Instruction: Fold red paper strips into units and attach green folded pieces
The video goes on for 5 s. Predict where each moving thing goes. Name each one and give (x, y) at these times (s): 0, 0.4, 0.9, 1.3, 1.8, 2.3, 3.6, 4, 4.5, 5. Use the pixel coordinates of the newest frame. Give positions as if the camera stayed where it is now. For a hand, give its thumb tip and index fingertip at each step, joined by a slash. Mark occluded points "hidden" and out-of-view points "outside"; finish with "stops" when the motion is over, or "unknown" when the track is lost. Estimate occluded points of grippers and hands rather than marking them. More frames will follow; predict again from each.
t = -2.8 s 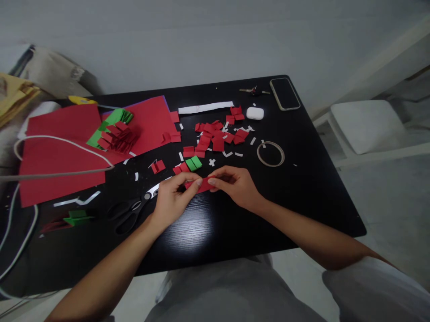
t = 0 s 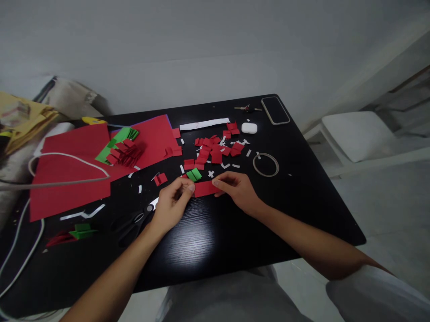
left hand: (195, 186)/(195, 189) (200, 190)/(199, 191) (201, 191)/(200, 194) (201, 190)/(201, 191) (199, 189)/(198, 181) (203, 193)/(198, 179) (212, 205)/(202, 174) (210, 204)/(202, 172) (209, 201)/(200, 171) (204, 194)/(197, 171)
right hand: (211, 182)/(213, 183) (207, 189)/(208, 187) (208, 188)/(209, 188) (207, 191)/(207, 190) (208, 190)/(203, 188) (206, 201)/(205, 184) (208, 190)/(214, 177) (208, 188)/(213, 174) (210, 189)/(209, 171) (213, 188)/(208, 171)

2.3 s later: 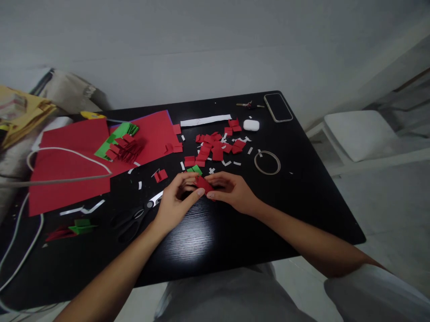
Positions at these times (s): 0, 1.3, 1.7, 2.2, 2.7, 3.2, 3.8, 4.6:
folded red paper unit: (204, 186) (209, 187) (209, 186) (206, 185) (207, 185) (208, 187) (208, 190) (209, 194)
left hand: (204, 190)/(199, 176) (212, 203)/(203, 171) (211, 201)/(203, 169) (209, 198)/(201, 168) (205, 191)/(198, 168) (207, 191)/(201, 189) (204, 193)/(201, 183) (207, 201)/(214, 197)
right hand: (206, 199)/(206, 181) (209, 187)/(214, 174) (209, 185)/(214, 172) (210, 186)/(210, 168) (213, 185)/(209, 168) (212, 188)/(206, 172) (213, 186)/(210, 178) (239, 179)/(233, 166)

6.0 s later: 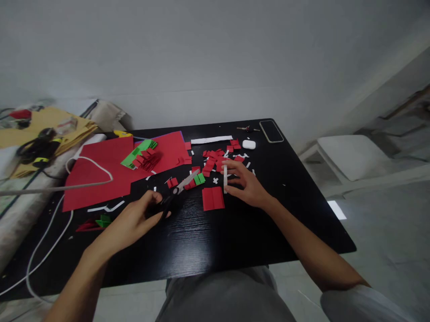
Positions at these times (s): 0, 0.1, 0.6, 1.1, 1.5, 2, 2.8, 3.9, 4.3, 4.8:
black-handled scissors: (171, 197) (177, 196) (187, 197) (186, 198) (187, 200) (187, 201) (186, 198) (191, 195) (191, 195) (185, 195)
thin white tape roll: (225, 179) (224, 181) (224, 186) (224, 189) (224, 191) (225, 193) (225, 192) (224, 196) (224, 196) (223, 199)
left hand: (166, 211)/(160, 205) (175, 211)/(164, 208) (187, 206)/(175, 205) (180, 206)/(177, 200) (177, 207)/(176, 202) (176, 208)/(175, 203) (177, 206)/(172, 206) (182, 203)/(174, 205) (180, 202)/(173, 207) (182, 207)/(169, 209)
right hand: (224, 188)/(222, 164) (224, 191)/(220, 169) (221, 203)/(216, 174) (222, 203)/(213, 177) (222, 204)/(214, 179) (222, 203)/(214, 183) (223, 194)/(218, 174) (223, 209)/(214, 177) (223, 209)/(214, 178) (226, 216)/(216, 187)

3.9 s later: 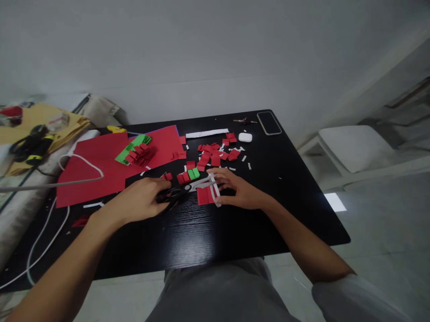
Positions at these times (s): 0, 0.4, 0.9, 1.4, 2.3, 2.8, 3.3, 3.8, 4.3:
black-handled scissors: (182, 191) (182, 191) (177, 191) (162, 191) (149, 202) (145, 208) stops
thin white tape roll: (216, 191) (216, 191) (214, 194) (229, 180) stops
red and green folded paper: (188, 176) (188, 176) (188, 176) (188, 176) (188, 176) (188, 176) (188, 176) (187, 180) (196, 185)
short white tape piece: hidden hidden (209, 184) (206, 181) (202, 175) (186, 180) (177, 191) (167, 188) (184, 161)
left hand: (175, 199)/(166, 201) (172, 198)/(166, 202) (174, 202)/(162, 205) (159, 202)/(151, 203) (137, 213)/(135, 212) (174, 192)/(177, 191) (173, 195)/(174, 200) (164, 193)/(165, 199) (192, 178)/(183, 167)
right hand: (215, 204)/(206, 172) (215, 204)/(206, 173) (218, 211)/(207, 182) (225, 192)/(220, 164) (221, 203)/(201, 174) (208, 218)/(185, 176) (194, 213)/(176, 187) (187, 184)/(179, 176) (199, 176)/(197, 176)

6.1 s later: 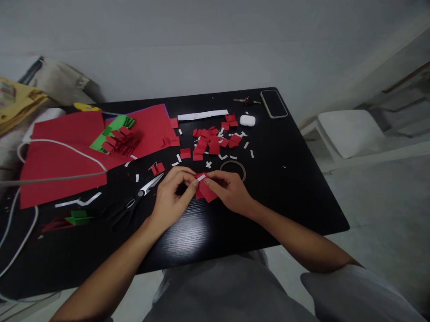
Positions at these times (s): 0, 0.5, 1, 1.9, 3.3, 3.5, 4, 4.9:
black-handled scissors: (134, 200) (134, 200) (134, 200) (134, 200) (139, 198) (137, 205) (154, 190) (169, 199)
thin white tape roll: (233, 171) (233, 171) (233, 171) (233, 171) (213, 176) (213, 181) (208, 186) (215, 197)
red and green folded paper: (207, 189) (206, 189) (206, 189) (207, 193) (168, 210) stops
short white tape piece: (201, 178) (200, 178) (201, 179) (200, 182) (176, 188) stops
left hand: (196, 181)/(196, 184) (196, 180)/(196, 184) (198, 181)/(196, 186) (199, 182)/(198, 186) (127, 215)/(126, 210) (121, 221)/(120, 214) (149, 220)/(144, 209) (167, 217)/(153, 211)
right hand: (204, 181)/(198, 182) (203, 182)/(198, 182) (201, 185)/(198, 184) (201, 182)/(199, 186) (215, 189)/(206, 163) (214, 190)/(205, 166) (210, 209)/(197, 167) (220, 220)/(202, 180)

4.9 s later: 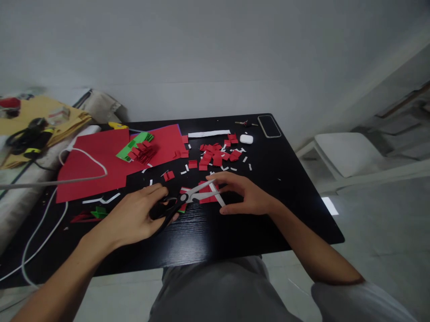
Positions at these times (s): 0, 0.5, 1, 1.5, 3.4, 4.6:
black-handled scissors: (177, 202) (174, 198) (171, 202) (168, 193) (160, 189) (144, 193)
thin white tape roll: (217, 194) (215, 193) (214, 190) (214, 191) (216, 198) (230, 187)
short white tape piece: hidden hidden hidden hidden (209, 184) (184, 191)
left hand: (177, 212)/(165, 207) (171, 210)/(160, 205) (170, 212)/(159, 206) (161, 205)/(156, 199) (161, 202)/(151, 203) (165, 198)/(168, 200)
right hand: (220, 214)/(207, 180) (216, 212)/(207, 180) (216, 209)/(207, 177) (214, 202)/(207, 177) (218, 207)/(210, 188) (205, 205)/(183, 192)

